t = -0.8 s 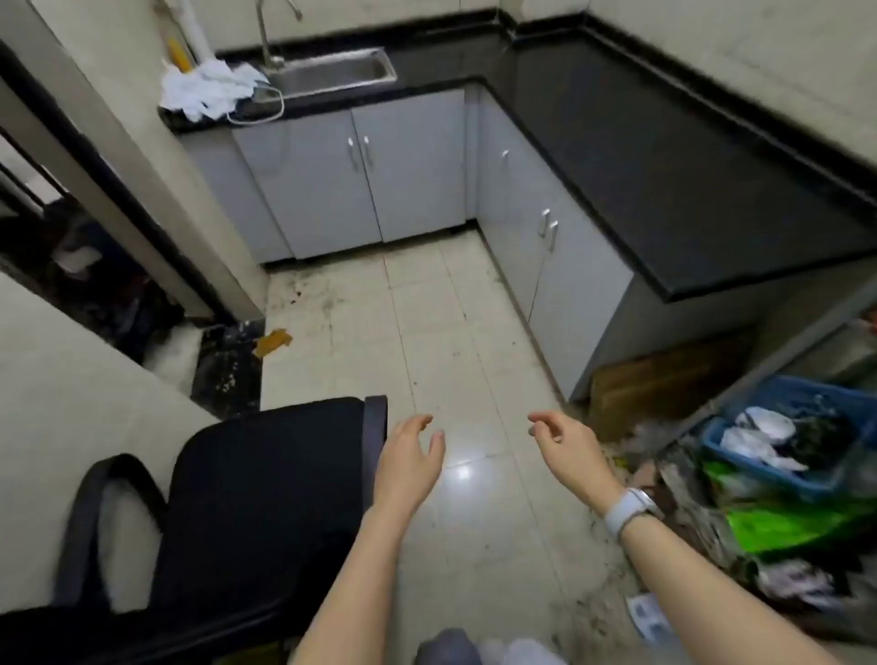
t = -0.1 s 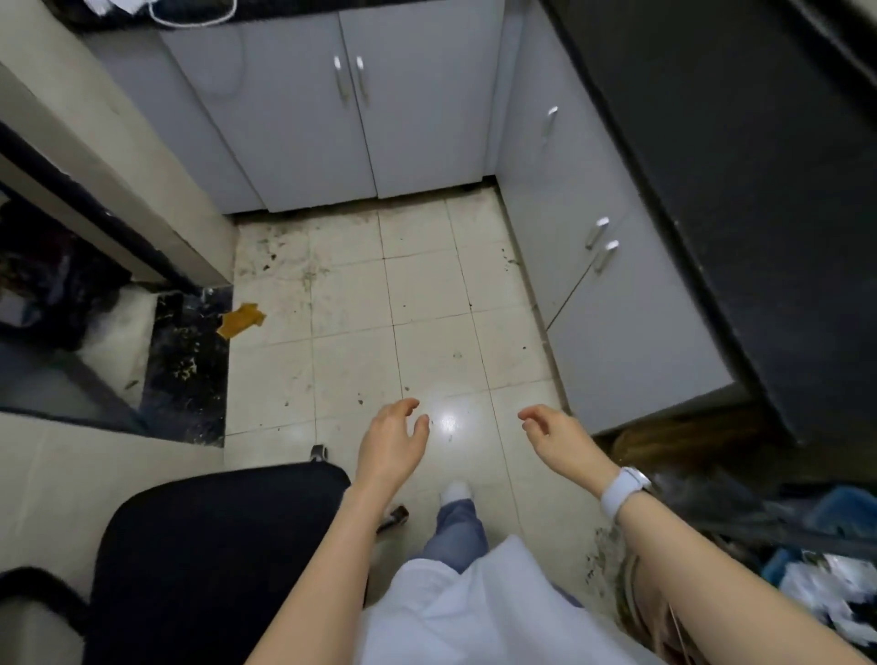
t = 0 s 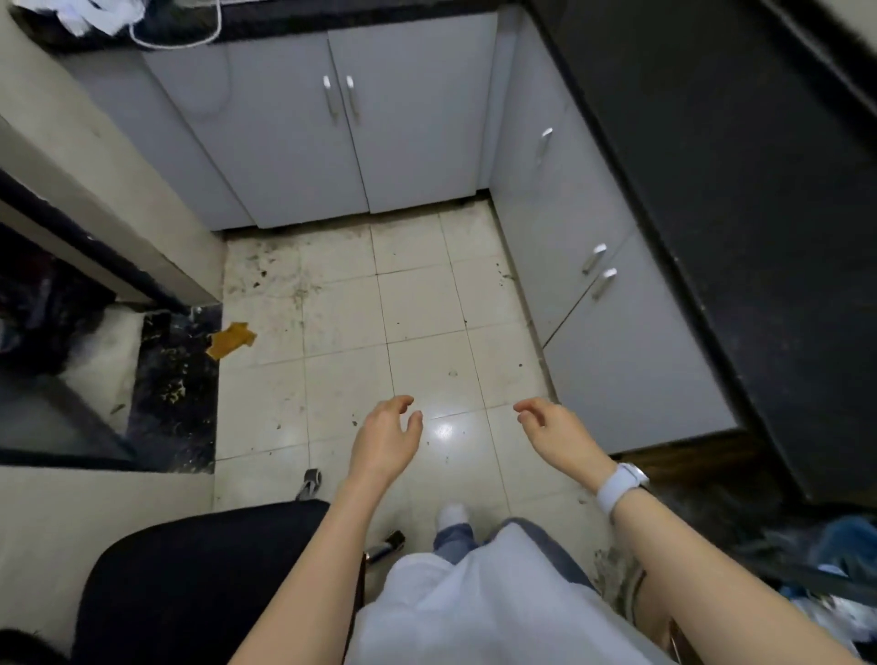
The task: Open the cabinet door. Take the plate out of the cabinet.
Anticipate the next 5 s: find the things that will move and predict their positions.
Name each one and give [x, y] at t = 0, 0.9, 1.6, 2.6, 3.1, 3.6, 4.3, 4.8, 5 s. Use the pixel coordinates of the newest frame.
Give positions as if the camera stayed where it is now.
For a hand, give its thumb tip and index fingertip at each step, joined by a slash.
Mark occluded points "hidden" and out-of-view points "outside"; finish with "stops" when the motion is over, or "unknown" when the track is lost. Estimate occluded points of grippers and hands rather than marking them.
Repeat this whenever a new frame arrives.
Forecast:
grey cabinet door: [533, 175] [533, 175] [533, 175] [487, 114] [464, 91] [456, 80] stops
white plate with red patterned rim: hidden hidden hidden [558, 109] [558, 109] [558, 109] [560, 120] [504, 106] [499, 102]
left hand: [417, 409]/[410, 395] [432, 97]/[429, 102] [529, 106]/[537, 113] [465, 74]/[471, 82] [427, 58]/[432, 36] [483, 127]/[497, 116] [507, 156]/[523, 148] [465, 123]/[471, 128] [474, 109]/[482, 116]
right hand: [525, 411]/[515, 406] [493, 112]/[487, 118] [551, 140]/[562, 162] [458, 118]/[468, 108] [442, 113]/[442, 116] [502, 161]/[504, 157] [544, 158]/[550, 158] [490, 156]/[492, 164] [485, 154]/[487, 166]

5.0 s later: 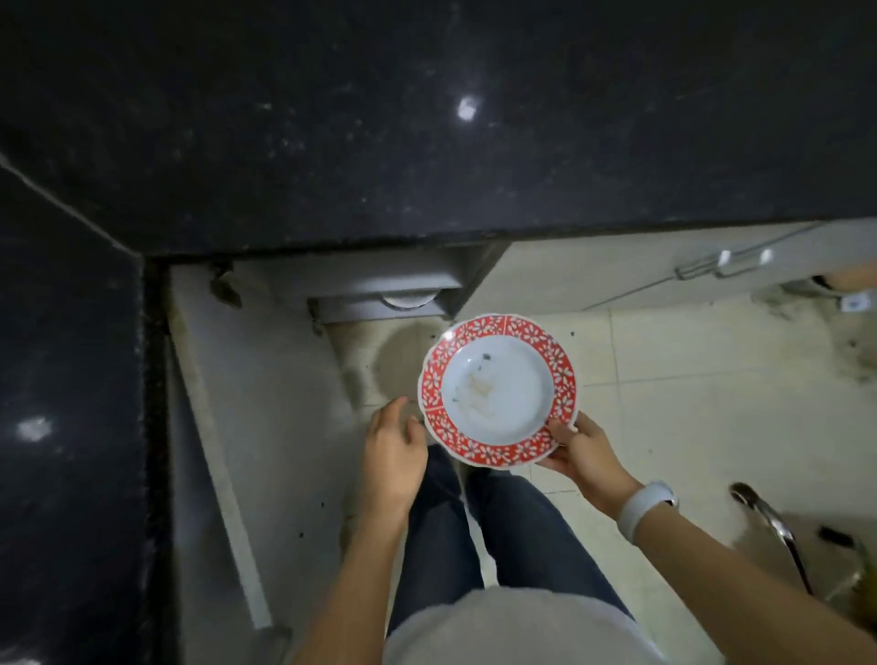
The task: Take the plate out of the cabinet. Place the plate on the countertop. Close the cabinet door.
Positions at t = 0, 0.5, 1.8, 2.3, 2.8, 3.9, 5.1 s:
grey cabinet door: [267, 432] [267, 432] [267, 432] [267, 432] [267, 432] [267, 432] [329, 365]
white plate with red patterned rim: [497, 391] outside outside outside outside hidden hidden
left hand: [412, 418]/[405, 396] [780, 218]/[780, 182] outside outside outside outside [301, 494]/[272, 445]
right hand: [547, 416]/[544, 407] outside outside outside outside [715, 515]/[676, 519] [422, 452]/[384, 447]

